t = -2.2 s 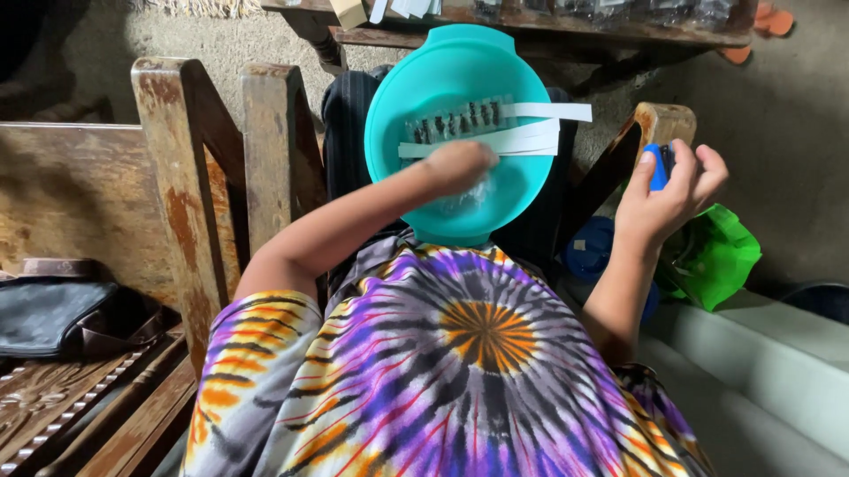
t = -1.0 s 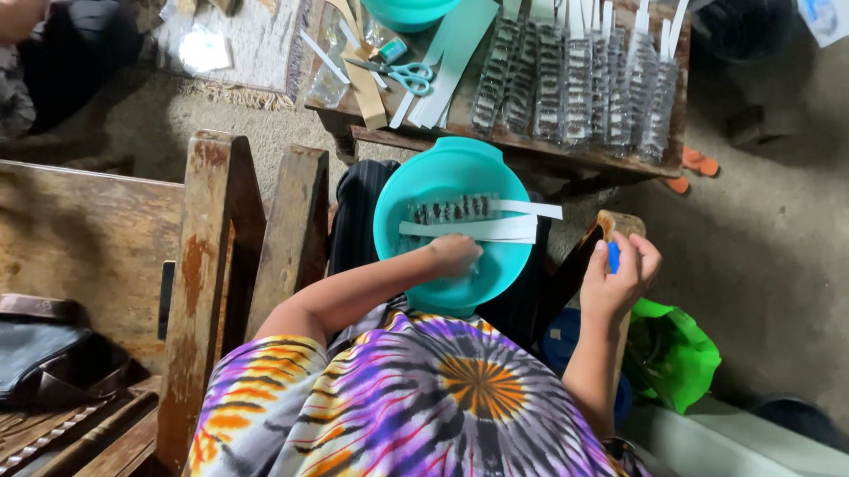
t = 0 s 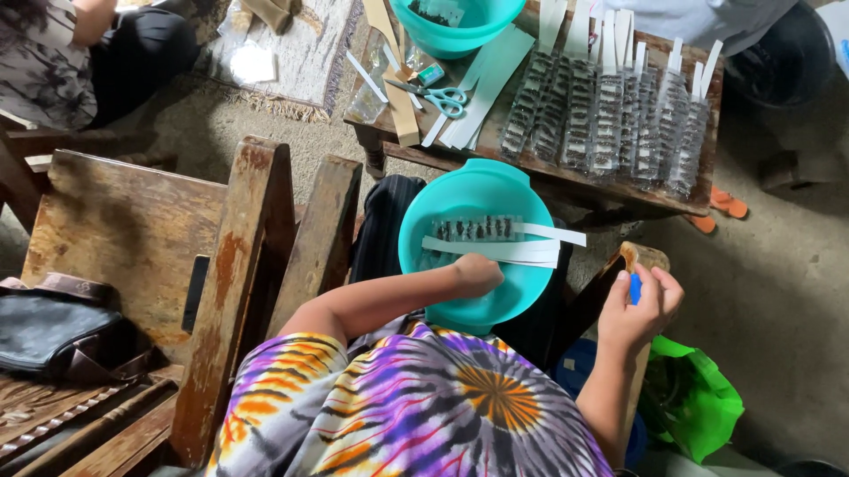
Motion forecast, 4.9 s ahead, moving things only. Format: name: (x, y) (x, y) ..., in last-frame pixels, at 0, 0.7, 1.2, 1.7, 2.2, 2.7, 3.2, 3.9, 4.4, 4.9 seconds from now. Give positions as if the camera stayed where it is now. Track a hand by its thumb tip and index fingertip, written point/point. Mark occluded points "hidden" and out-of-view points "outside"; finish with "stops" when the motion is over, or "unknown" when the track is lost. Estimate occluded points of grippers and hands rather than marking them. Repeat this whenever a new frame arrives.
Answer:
blue stapler: (635, 288) (636, 290) (644, 302) stops
small clear sachet of peppercorns: hidden (479, 289) (499, 287) (532, 284) (525, 268) (523, 258) (518, 254) (521, 252) (502, 244) (502, 238)
left hand: (488, 279)/(483, 283) (494, 269)/(489, 272) (515, 271)/(518, 276) (528, 288)/(526, 282) (520, 270)/(517, 270) (521, 265)/(519, 260) (519, 262)/(519, 259) (518, 265)/(515, 258) (505, 252)/(503, 251) (505, 245)/(506, 242)
right hand: (626, 272)/(636, 267) (626, 274)/(633, 268) (512, 283)/(525, 265) (534, 279)/(536, 279) (526, 269)/(527, 270) (529, 263)/(531, 264) (526, 264)/(529, 259) (528, 261)/(532, 263) (517, 251)/(516, 251) (516, 232)/(512, 233)

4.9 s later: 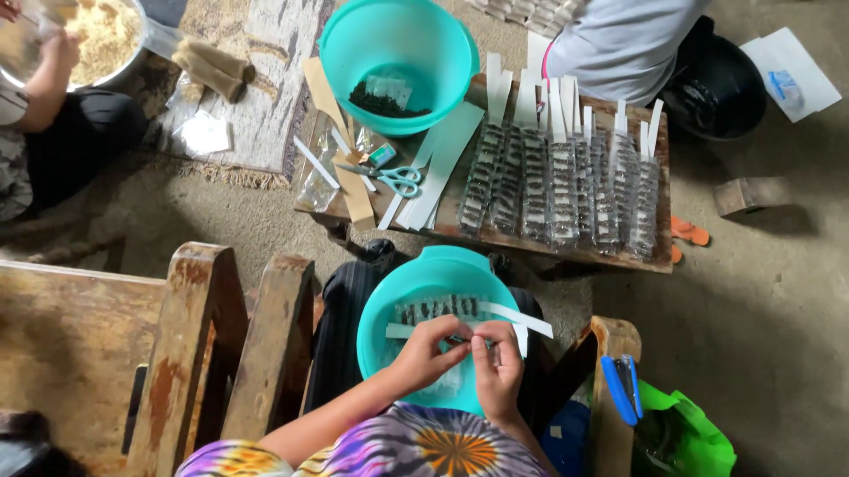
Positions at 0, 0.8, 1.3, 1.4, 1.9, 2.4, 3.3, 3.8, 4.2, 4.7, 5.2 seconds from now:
small clear sachet of peppercorns: (467, 341) (472, 353) (471, 355) (474, 351) (478, 353) (484, 363) (508, 337) (492, 367) (491, 383) (486, 378) (481, 375)
left hand: (471, 346)/(471, 343) (472, 356)/(472, 353) (478, 359)/(479, 356) (480, 358)/(478, 355) (474, 353)/(474, 348) (481, 362)/(481, 356) (482, 341)/(484, 332) (487, 373)/(489, 367) (486, 377)/(488, 354) (482, 386)/(467, 327) (474, 370)/(463, 326)
right hand: (480, 337)/(477, 336) (485, 350)/(484, 348) (479, 349)/(481, 349) (481, 347)/(482, 349) (488, 351)/(489, 351) (492, 364)/(494, 365) (514, 360)/(516, 343) (504, 363)/(506, 360) (500, 371)/(502, 373) (493, 372)/(492, 377) (482, 376)/(487, 376)

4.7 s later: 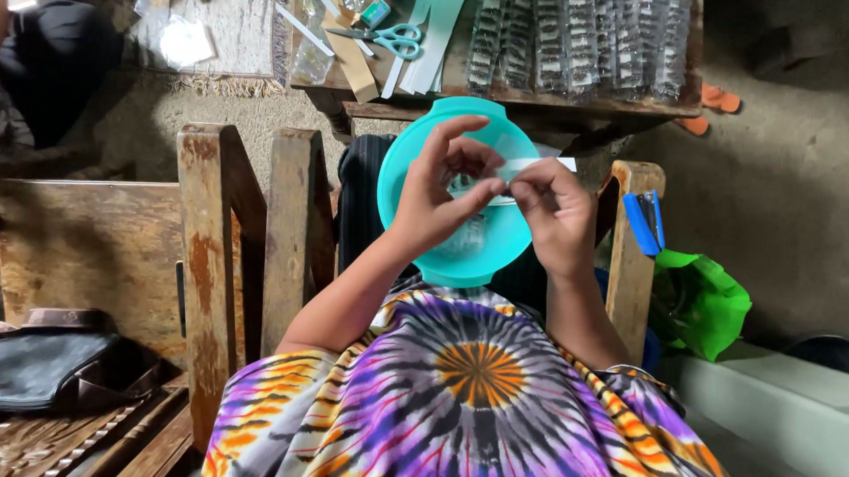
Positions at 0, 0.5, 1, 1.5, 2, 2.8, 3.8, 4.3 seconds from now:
small clear sachet of peppercorns: (507, 180) (502, 182) (506, 197) (508, 191) (500, 201) (504, 202) (510, 200) (502, 208)
left hand: (503, 182)/(484, 121) (495, 176)/(480, 127) (500, 186)/(502, 185) (497, 180)/(502, 174) (494, 186)/(493, 181) (493, 198)/(498, 203) (495, 199)/(510, 193) (482, 203)/(492, 202)
right hand: (514, 178)/(514, 186) (504, 188)/(508, 188) (527, 184)/(534, 185) (518, 183)/(524, 183) (523, 188)/(527, 189) (517, 193)/(519, 197) (510, 202)/(519, 206) (512, 210)/(519, 211)

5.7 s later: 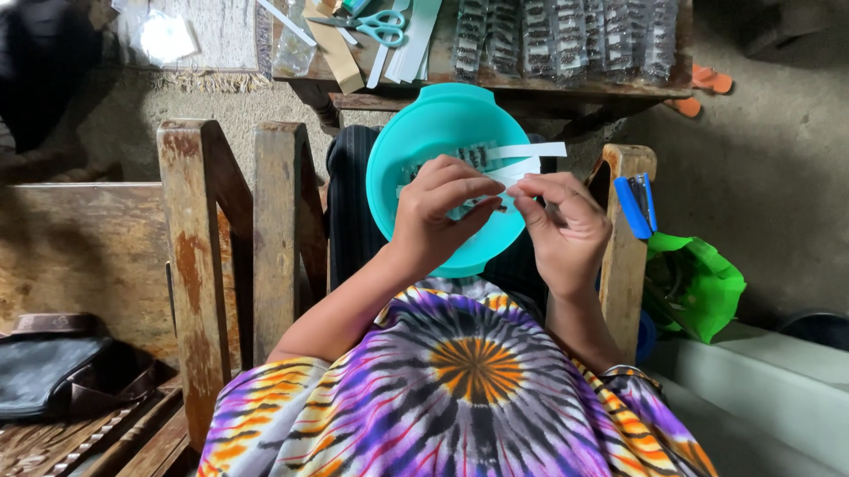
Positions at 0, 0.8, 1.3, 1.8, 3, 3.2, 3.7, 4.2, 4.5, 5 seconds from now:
small clear sachet of peppercorns: (504, 199) (501, 196) (497, 198) (497, 199) (493, 208) (496, 206) (490, 195) (472, 166) (475, 152) (555, 190)
left hand: (501, 197)/(501, 187) (494, 192)/(499, 185) (492, 192)/(493, 181) (489, 195)/(496, 194) (488, 200)/(492, 201) (491, 200)/(491, 205) (484, 195)/(484, 195) (473, 170)/(468, 169) (471, 152)/(465, 154) (461, 155)/(457, 154)
right hand: (512, 195)/(519, 188) (511, 186)/(511, 184) (512, 193)/(515, 186) (503, 194)/(505, 195) (499, 202)/(494, 201) (509, 196)/(500, 201) (503, 193)/(496, 189) (480, 175)/(475, 163) (476, 161)/(477, 160) (576, 188)/(574, 201)

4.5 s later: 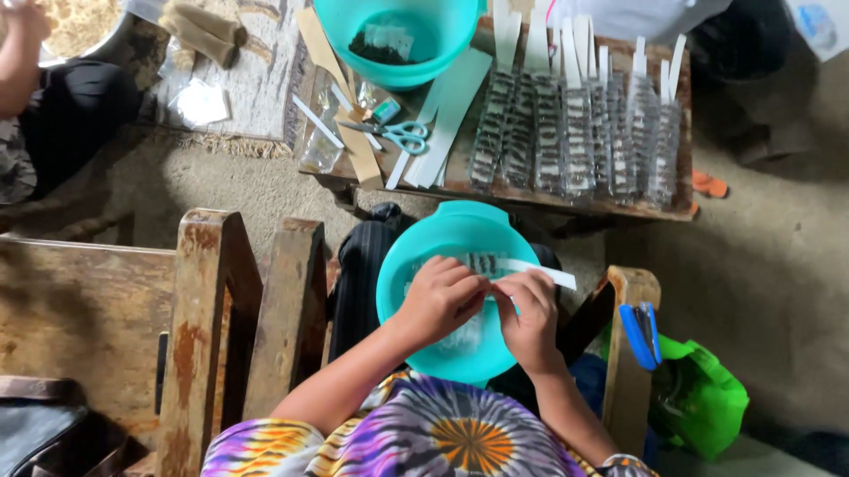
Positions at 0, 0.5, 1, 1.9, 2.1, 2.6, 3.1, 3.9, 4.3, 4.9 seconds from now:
white card strip with peppercorn sachets attached: (490, 264) (490, 264) (492, 260) (491, 260) (494, 242) (525, 296) (548, 312) (551, 325) (554, 327) (552, 332)
small clear sachet of peppercorns: (491, 285) (567, 326) (608, 336) (572, 333) (569, 331) (555, 305) (551, 311) (550, 324) (553, 330) (544, 346)
left hand: (488, 289)/(482, 290) (477, 283)/(473, 282) (485, 262)/(485, 248) (495, 247)/(493, 250) (481, 239)/(483, 233) (504, 284)/(508, 288) (522, 310)/(511, 308) (523, 320)/(518, 310) (523, 323)/(526, 311) (549, 341)/(540, 339)
right hand: (491, 289)/(492, 289) (588, 327)/(585, 340) (624, 344)/(627, 347) (590, 341)/(593, 344) (589, 339)/(591, 341) (576, 305)/(577, 305) (571, 303)/(572, 301) (570, 316)/(570, 319) (573, 317)/(570, 317) (555, 324)/(560, 332)

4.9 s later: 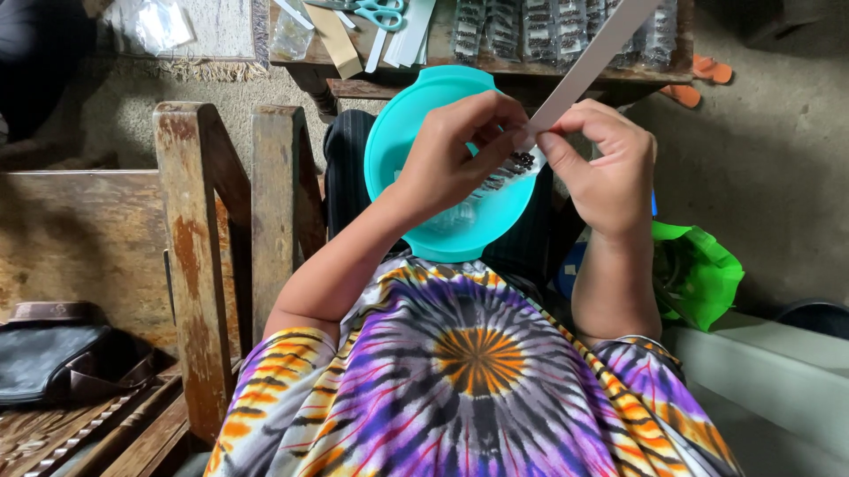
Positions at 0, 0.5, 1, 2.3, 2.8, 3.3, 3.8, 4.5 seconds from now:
blue stapler: (653, 203) hidden hidden (626, 186) (633, 180) (616, 135) (531, 146) (524, 151)
white card strip with peppercorn sachets attached: (533, 130) (533, 134) (529, 135) (500, 113) (482, 96) (497, 107) (508, 121) (509, 127)
small clear sachet of peppercorns: (527, 150) (526, 155) (524, 155) (504, 123) (487, 110) (500, 124) (506, 131) (505, 136)
left hand: (529, 134)/(521, 134) (518, 137)/(524, 132) (519, 140)/(524, 130) (489, 100)/(482, 106) (469, 88)/(465, 91) (485, 103)/(487, 104) (489, 119)/(497, 116) (495, 129)/(501, 122)
right hand: (538, 130)/(543, 138) (536, 136)/(548, 144) (527, 137)/(545, 142) (623, 152)/(671, 141) (615, 178)/(648, 168) (594, 151)/(620, 94) (502, 168)/(532, 117) (499, 164)/(527, 131)

